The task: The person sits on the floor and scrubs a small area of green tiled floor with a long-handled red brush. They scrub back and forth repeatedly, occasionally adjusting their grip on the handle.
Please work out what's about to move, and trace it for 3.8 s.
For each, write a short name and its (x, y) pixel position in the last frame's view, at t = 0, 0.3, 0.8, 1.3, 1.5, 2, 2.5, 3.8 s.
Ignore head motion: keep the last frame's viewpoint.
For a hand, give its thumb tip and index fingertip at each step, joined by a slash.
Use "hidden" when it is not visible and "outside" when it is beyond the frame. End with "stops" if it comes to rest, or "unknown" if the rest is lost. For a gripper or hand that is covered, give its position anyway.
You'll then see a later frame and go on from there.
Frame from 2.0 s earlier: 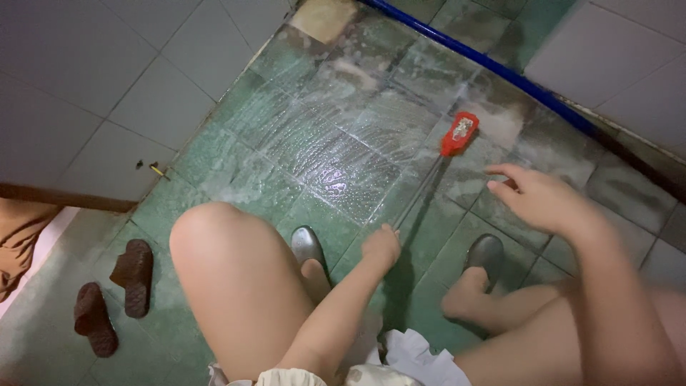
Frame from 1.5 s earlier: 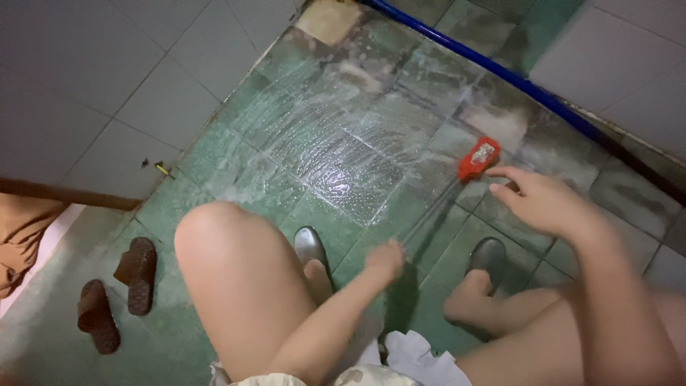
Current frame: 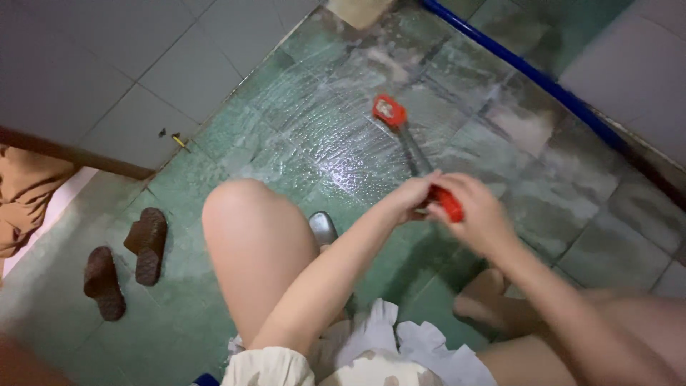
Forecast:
long-handled red scrub brush: (419, 157) (448, 173) (429, 149) (415, 151) (432, 184) (420, 159) (415, 157) (400, 164)
left hand: (439, 172)/(446, 186) (450, 186)/(448, 176) (451, 189)/(459, 160) (453, 190)/(450, 192) (477, 219)/(462, 218) (457, 197)/(454, 196) (454, 192)/(439, 198) (452, 188)/(440, 197)
right hand: (432, 209)/(436, 181) (478, 166)/(477, 200) (459, 162)/(452, 185) (416, 186)/(427, 206) (470, 194)/(469, 215) (437, 195)/(444, 204) (416, 218)/(422, 220) (430, 210)/(427, 214)

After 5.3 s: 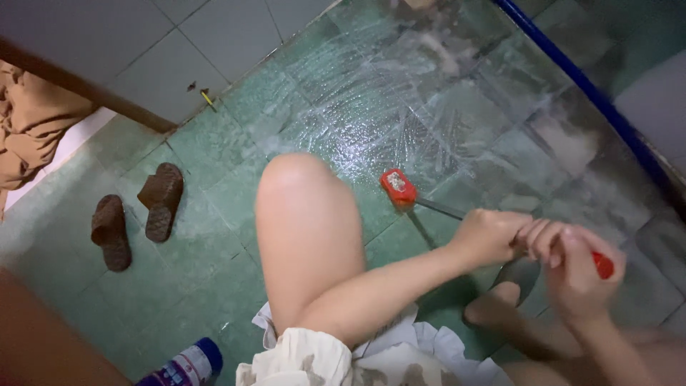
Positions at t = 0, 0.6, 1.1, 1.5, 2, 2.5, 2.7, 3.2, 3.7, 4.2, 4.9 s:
long-handled red scrub brush: (459, 216) (463, 219) (454, 214) (438, 187) (428, 181) (439, 176) (431, 185) (428, 184) (426, 191) (432, 189) (442, 182)
left hand: (531, 245)/(514, 239) (530, 250)/(552, 221) (521, 231)/(534, 226) (504, 208)/(494, 205) (490, 205)/(486, 200) (496, 198)/(480, 209) (496, 204)/(491, 202) (484, 211)/(485, 204) (480, 211)/(478, 209) (496, 203)/(488, 215) (501, 202)/(484, 214)
right hand: (560, 229)/(558, 267) (570, 227)/(560, 269) (559, 205)/(565, 250) (511, 215)/(496, 233) (490, 220)/(483, 241) (488, 230)/(481, 241) (506, 211)/(504, 241) (501, 212)/(497, 238) (508, 208)/(501, 233) (511, 211)/(505, 238) (500, 229)/(493, 247)

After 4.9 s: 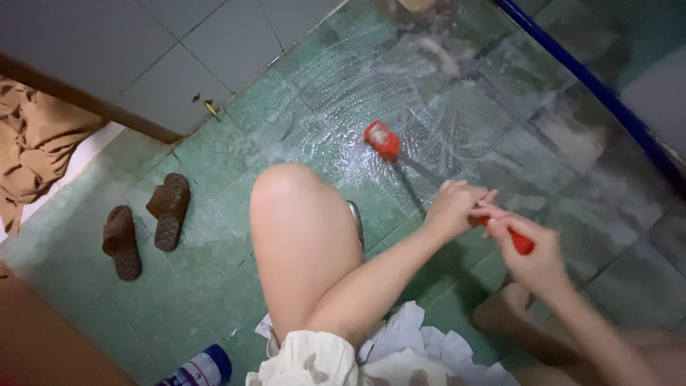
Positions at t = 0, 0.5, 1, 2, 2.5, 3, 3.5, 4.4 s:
long-handled red scrub brush: (435, 180) (428, 176) (434, 177) (429, 196) (431, 199) (440, 199) (440, 196) (419, 177)
left hand: (495, 197)/(479, 210) (485, 195)/(472, 209) (492, 193)/(471, 210) (492, 203)/(494, 203) (503, 203)/(498, 207) (512, 220)/(527, 202) (514, 218)/(509, 207) (478, 186)/(465, 204)
right hand: (492, 224)/(487, 242) (478, 223)/(474, 231) (478, 226)/(473, 228) (516, 201)/(509, 224) (524, 199)/(518, 226) (532, 200)/(530, 234) (519, 211)/(512, 234) (473, 219)/(467, 222)

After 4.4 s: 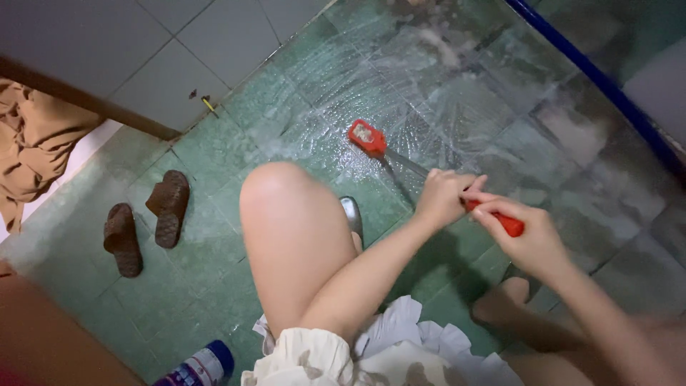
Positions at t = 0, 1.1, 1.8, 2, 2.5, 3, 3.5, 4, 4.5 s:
long-handled red scrub brush: (422, 173) (430, 170) (442, 169) (427, 186) (424, 189) (433, 168) (428, 163) (431, 161) (417, 167)
left hand: (483, 181)/(470, 200) (492, 182)/(469, 199) (501, 185)/(480, 204) (494, 189)/(483, 199) (480, 205)/(478, 204) (492, 194)/(490, 196) (482, 186)/(478, 191) (488, 177)/(481, 188) (477, 181)/(467, 191)
right hand: (478, 215)/(472, 218) (485, 212)/(477, 208) (487, 218)/(479, 207) (507, 197)/(490, 206) (508, 201)/(491, 206) (492, 208)/(486, 201) (477, 207)/(469, 201) (481, 208)/(474, 193) (474, 208)/(466, 192)

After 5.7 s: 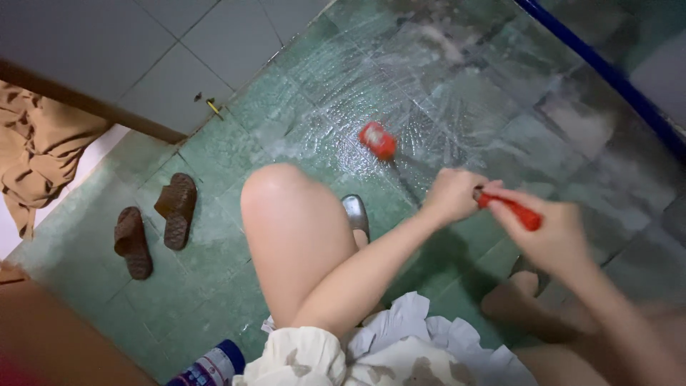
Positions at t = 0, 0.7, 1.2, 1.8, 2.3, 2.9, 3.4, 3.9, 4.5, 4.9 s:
long-handled red scrub brush: (431, 174) (434, 186) (445, 211) (405, 196) (434, 198) (414, 211) (471, 176) (416, 193) (408, 200) (423, 179)
left hand: (496, 190)/(484, 199) (481, 217)/(480, 217) (448, 206)/(454, 178) (352, 69)/(349, 58) (367, 93)/(358, 92) (376, 93)/(379, 84) (381, 91)/(380, 85) (384, 91)/(382, 92) (382, 83)/(386, 94) (378, 86)/(382, 92)
right hand: (495, 211)/(488, 192) (491, 225)/(482, 229) (463, 232)/(469, 242) (445, 239)/(452, 244) (475, 265)/(479, 264) (452, 257)/(460, 268) (488, 227)/(493, 243) (461, 232)/(464, 242) (443, 246)/(449, 253) (467, 222)/(473, 232)

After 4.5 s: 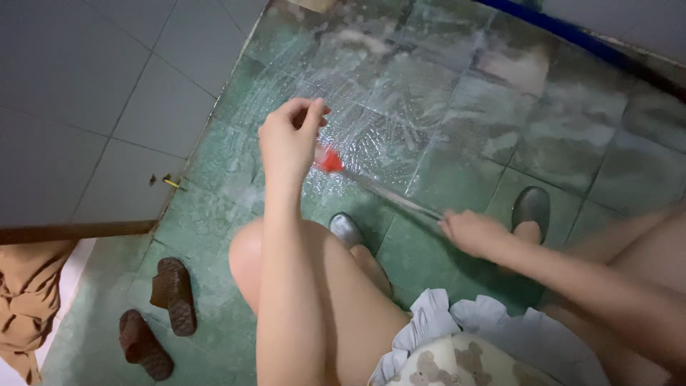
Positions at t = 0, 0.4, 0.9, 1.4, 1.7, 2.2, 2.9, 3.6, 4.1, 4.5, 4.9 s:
long-handled red scrub brush: (391, 195) (397, 171) (405, 169) (393, 179) (429, 140) (386, 194) (425, 139) (392, 186) (421, 146) (384, 208) (424, 141)
left hand: (320, 103)/(328, 112) (317, 107)/(324, 110) (318, 103)/(327, 106) (317, 107)/(317, 102) (321, 111)/(317, 110) (328, 111)/(321, 114) (317, 103)/(317, 104) (322, 107)/(317, 103) (319, 119)/(315, 101) (323, 121)/(318, 103) (325, 121)/(319, 103)
right hand: (441, 225)/(449, 230) (453, 195)/(462, 201) (447, 205)/(455, 213) (450, 196)/(457, 201) (467, 180)/(479, 194) (438, 214)/(447, 220) (465, 179)/(480, 188) (444, 203)/(453, 212) (462, 182)/(477, 194) (440, 222)/(452, 229) (469, 173)/(482, 183)

